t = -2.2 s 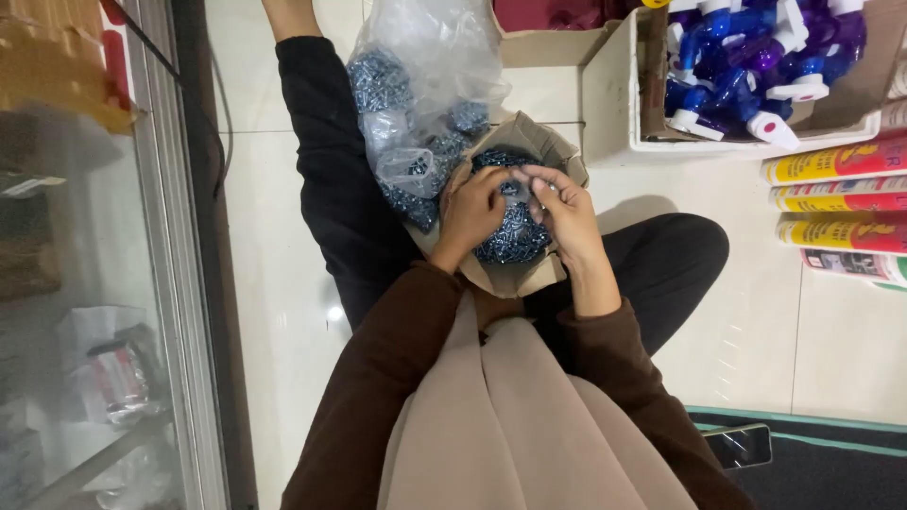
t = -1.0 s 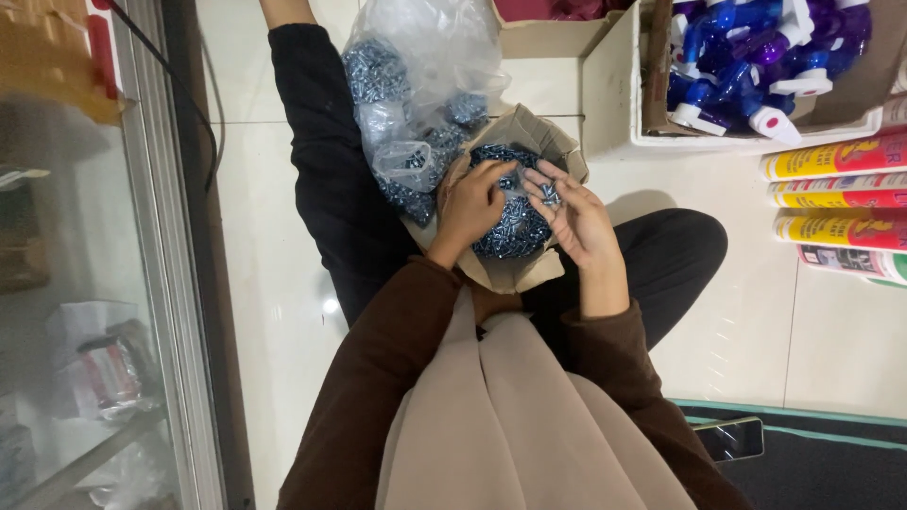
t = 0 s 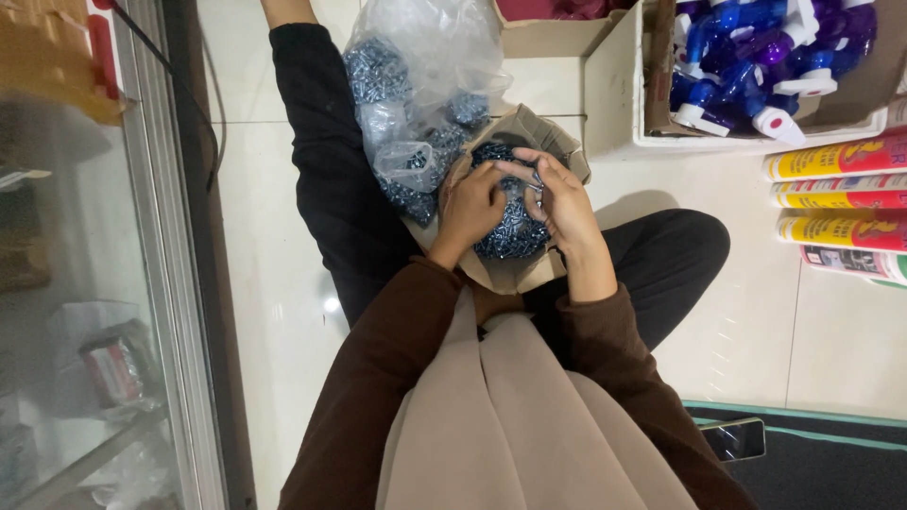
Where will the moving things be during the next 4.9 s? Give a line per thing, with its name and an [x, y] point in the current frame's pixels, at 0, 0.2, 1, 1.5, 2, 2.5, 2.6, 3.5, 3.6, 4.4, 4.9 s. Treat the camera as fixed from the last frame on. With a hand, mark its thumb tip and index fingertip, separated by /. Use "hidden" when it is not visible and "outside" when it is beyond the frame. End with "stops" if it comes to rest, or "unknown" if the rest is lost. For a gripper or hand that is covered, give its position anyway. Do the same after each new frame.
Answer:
handful of blue metal screws: [539, 190] [539, 189] [543, 186] [546, 173] [558, 183] [558, 186] [560, 185] [564, 187] [568, 194] hidden hidden
right hand: [544, 160]/[519, 150] [545, 159]/[520, 149] [553, 167]/[532, 149] [556, 160]/[537, 139] [575, 168]/[555, 146] [602, 165]/[555, 138] [596, 166]/[555, 137] [579, 182]/[546, 148] [580, 194]/[551, 160] [540, 192]/[514, 174] [548, 197]/[530, 191]

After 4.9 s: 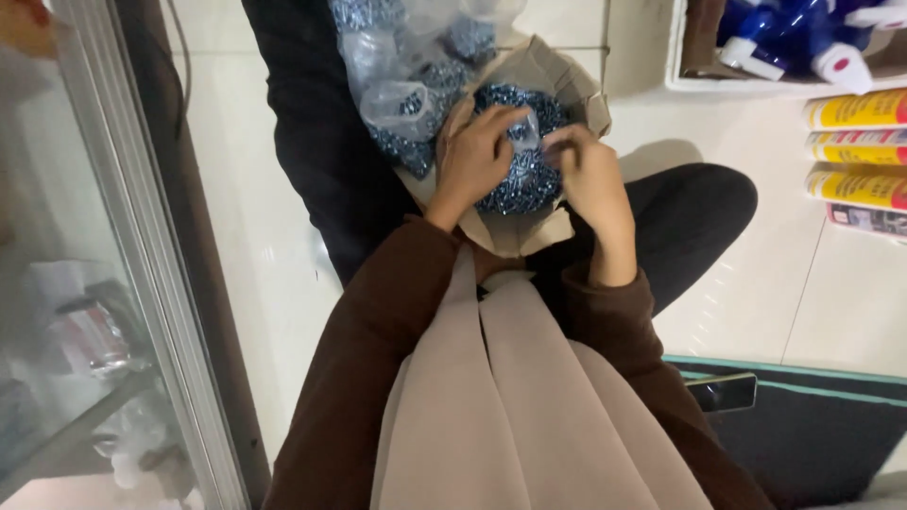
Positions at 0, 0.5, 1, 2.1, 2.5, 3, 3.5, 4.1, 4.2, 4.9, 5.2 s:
clear plastic bag of blue screws: [522, 156] [534, 136] [531, 144] [521, 158] [524, 160] [520, 161] [521, 163] [523, 162] [524, 160] [517, 154] [521, 144]
left hand: [503, 137]/[531, 107] [512, 132]/[523, 133] [506, 147]/[529, 126] [506, 146]/[538, 120] [505, 150]/[539, 120] [506, 141]/[534, 122] [511, 152]/[528, 122] [511, 156]/[532, 120] [511, 156]/[537, 117] [505, 137]/[521, 141] [503, 131]/[528, 122]
right hand: [564, 151]/[544, 143] [493, 197]/[493, 206] [490, 186]/[492, 186] [565, 140]/[555, 119] [580, 132]/[568, 135] [563, 154]/[558, 127] [541, 122]/[531, 104] [558, 125]/[544, 102] [567, 141]/[564, 104] [549, 163]/[534, 150] [535, 194]/[518, 183]

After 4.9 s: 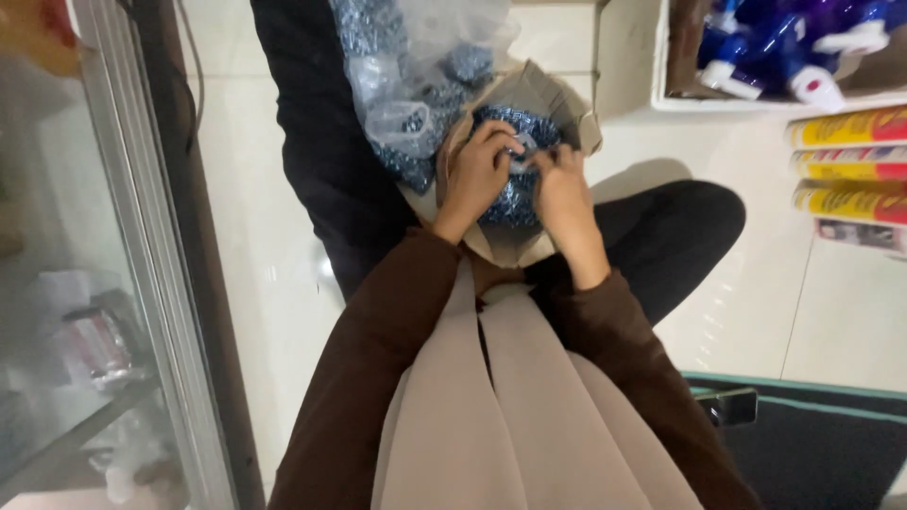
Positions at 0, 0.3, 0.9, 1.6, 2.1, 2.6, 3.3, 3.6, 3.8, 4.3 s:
handful of blue metal screws: hidden hidden hidden [528, 207] [546, 199] [551, 183] hidden hidden hidden [555, 160]
left hand: [504, 152]/[519, 155] [502, 146]/[525, 138] [508, 150]/[532, 145] [517, 164]/[513, 165] [523, 174]/[511, 175] stops
right hand: [546, 177]/[532, 164] [533, 206]/[517, 196] [479, 202]/[478, 200] [527, 200]/[513, 192] [551, 176]/[534, 169] [556, 164]/[544, 147] [530, 160]/[524, 145] [537, 162]/[528, 153] [536, 156]/[528, 148] [548, 158]/[541, 136]

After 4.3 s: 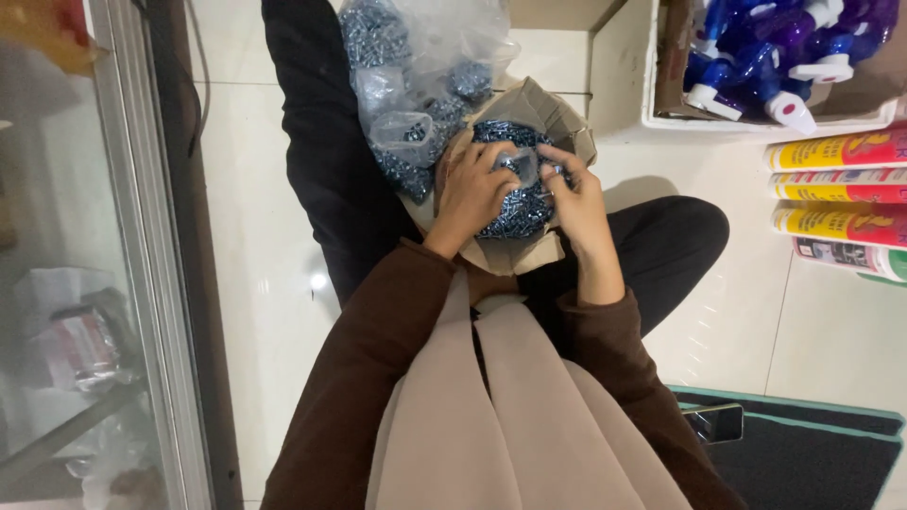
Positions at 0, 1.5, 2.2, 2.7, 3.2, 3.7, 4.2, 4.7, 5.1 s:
handful of blue metal screws: [553, 173] [537, 185] [546, 171] [540, 174] [542, 171] [547, 179] [540, 161] stops
left hand: [517, 182]/[512, 186] [499, 173]/[519, 156] stops
right hand: [547, 170]/[540, 150] [539, 169]/[527, 152] [545, 163]/[535, 153] [532, 167]/[516, 147] [523, 172]/[518, 136] [548, 183]/[545, 151] [535, 168]/[528, 143] [536, 159]/[524, 137] [533, 162]/[522, 135]

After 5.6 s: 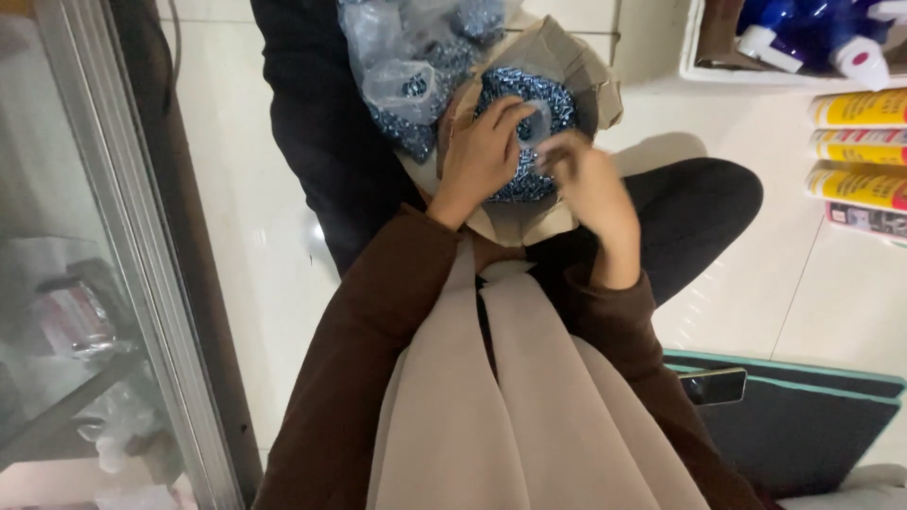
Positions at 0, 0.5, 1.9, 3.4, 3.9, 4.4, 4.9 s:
handful of blue metal screws: hidden hidden [554, 181] [580, 152] [578, 150] [559, 131] [568, 132]
right hand: [568, 167]/[536, 153] [484, 193]/[480, 176] [561, 169]/[551, 165] [593, 125]/[574, 121] [573, 150]/[570, 125] [542, 134]/[551, 112] [578, 133]/[573, 118]

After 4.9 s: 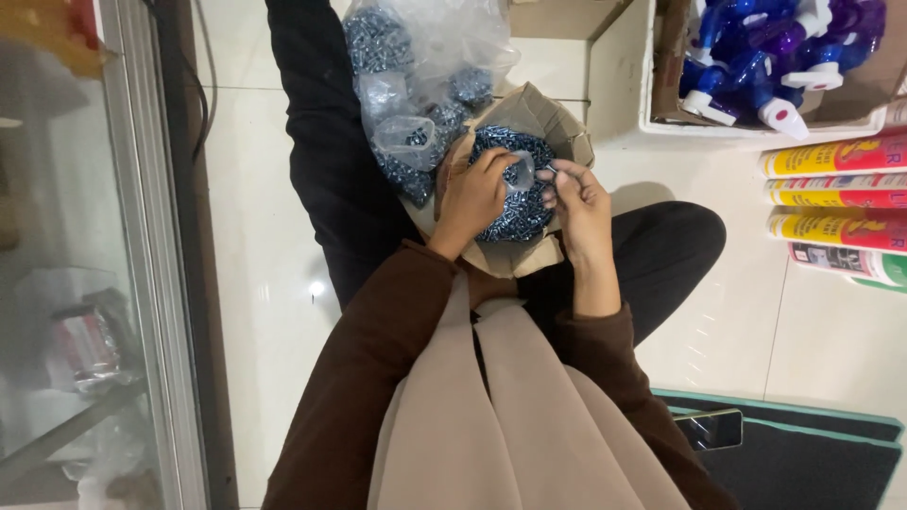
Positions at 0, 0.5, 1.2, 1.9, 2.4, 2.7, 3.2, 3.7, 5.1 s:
handful of blue metal screws: hidden hidden hidden hidden hidden [554, 199] [557, 176] [549, 175] hidden
right hand: [560, 174]/[555, 163] [563, 184]/[561, 158] [515, 228]/[514, 217] [469, 249]/[469, 233] [490, 235]/[489, 220] [542, 207]/[537, 191] [549, 176]/[549, 166] [553, 177]/[542, 159] [523, 210]/[519, 202]

